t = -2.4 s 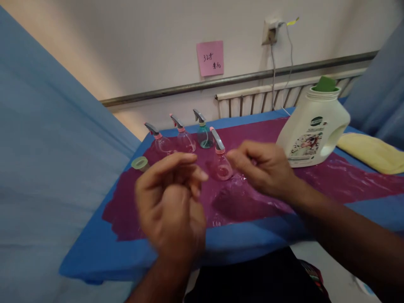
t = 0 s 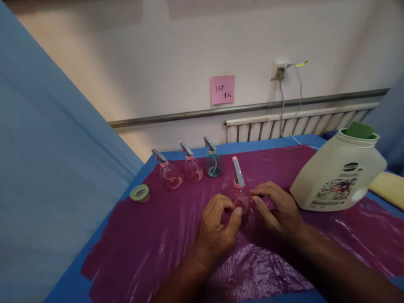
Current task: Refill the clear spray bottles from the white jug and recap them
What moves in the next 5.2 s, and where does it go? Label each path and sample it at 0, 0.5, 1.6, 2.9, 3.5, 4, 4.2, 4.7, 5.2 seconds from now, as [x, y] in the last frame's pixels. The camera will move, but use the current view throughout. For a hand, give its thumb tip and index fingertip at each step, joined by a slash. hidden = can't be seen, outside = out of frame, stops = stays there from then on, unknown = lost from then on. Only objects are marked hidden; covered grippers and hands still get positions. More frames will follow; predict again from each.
grey and pink spray head with tube: [238, 173] [238, 173] [238, 173] [240, 192] [243, 181] [239, 182] [240, 184] [268, 181] hidden
left hand: [237, 209]/[234, 217] [218, 190]/[224, 225] [228, 199]/[227, 196] [240, 212]/[236, 192] [245, 209]/[240, 188] [245, 209]/[236, 188] [246, 207]/[239, 187] [245, 208]/[239, 185] [244, 206]/[234, 184]
right hand: [254, 199]/[253, 200] [249, 186]/[259, 212] [257, 190]/[250, 191] [241, 202]/[243, 196] [242, 196]/[244, 183] [241, 194]/[244, 182] [243, 192]/[241, 185] [251, 188]/[251, 179] unknown

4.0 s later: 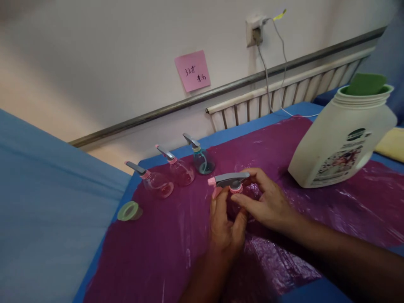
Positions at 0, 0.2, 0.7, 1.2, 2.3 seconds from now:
grey and pink spray head with tube: [230, 180] [232, 183] [262, 174] hidden outside
left hand: [243, 207]/[229, 186] [243, 206]/[232, 185] [243, 207]/[231, 184] [242, 204]/[226, 182] outside
right hand: [234, 193]/[236, 179] [237, 191]/[233, 184] [243, 188]/[241, 176] unknown

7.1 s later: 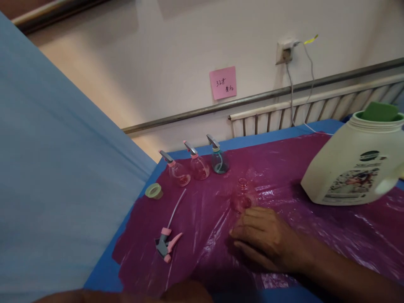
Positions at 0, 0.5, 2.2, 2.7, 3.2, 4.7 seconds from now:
white jug with green spout: [357, 162] [357, 162] [357, 162] [357, 162] [351, 160] [317, 168]

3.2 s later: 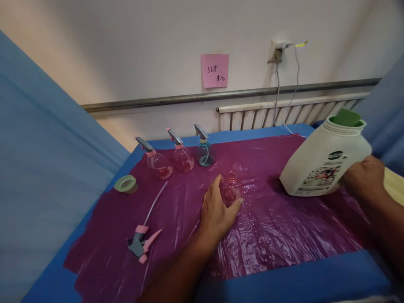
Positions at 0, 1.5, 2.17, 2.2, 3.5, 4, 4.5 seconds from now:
white jug with green spout: [324, 158] [304, 161] [308, 159] [308, 159] [312, 157] stops
right hand: [332, 156]/[334, 157] [316, 136]/[320, 133] [319, 134]/[323, 131] [319, 134]/[324, 131] [324, 132]/[332, 131] [325, 132]/[332, 131] [327, 130]/[333, 130]

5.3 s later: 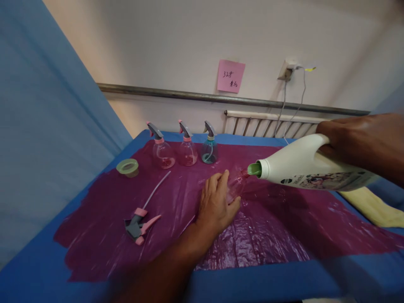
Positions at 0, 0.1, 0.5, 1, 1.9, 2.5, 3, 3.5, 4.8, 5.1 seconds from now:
grey and pink spray head with tube: [137, 226] [137, 226] [137, 226] [137, 226] [137, 226] [137, 226] [131, 240] [226, 135] [243, 162] [244, 163]
white jug with green spout: [311, 165] [311, 165] [311, 164] [304, 169] [309, 165] [319, 162] stops
left hand: [235, 198]/[228, 171] [234, 198]/[228, 171] [235, 198]/[228, 172] [234, 197]/[228, 172] [232, 192]/[221, 173] [238, 198]/[224, 178] [240, 203]/[224, 175] [237, 198]/[224, 175] [237, 197]/[225, 173] [238, 197]/[226, 172]
right hand: [325, 144]/[331, 145] [324, 144]/[331, 144] [325, 143]/[331, 144] [317, 148]/[322, 148] [314, 165]/[317, 164] [246, 215]/[230, 210] [131, 235]/[138, 231] [218, 143]/[219, 124] [238, 175]/[234, 164] [241, 177]/[235, 171]

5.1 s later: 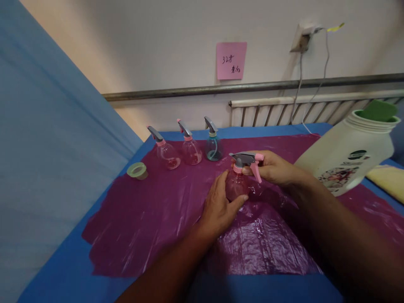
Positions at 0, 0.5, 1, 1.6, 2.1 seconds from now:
grey and pink spray head with tube: [246, 162] [245, 164] [236, 166] [237, 164] [234, 159]
right hand: [242, 178]/[237, 171] [241, 179]/[238, 172] [236, 179]/[242, 167] [241, 179]/[231, 149] [235, 176]/[231, 151]

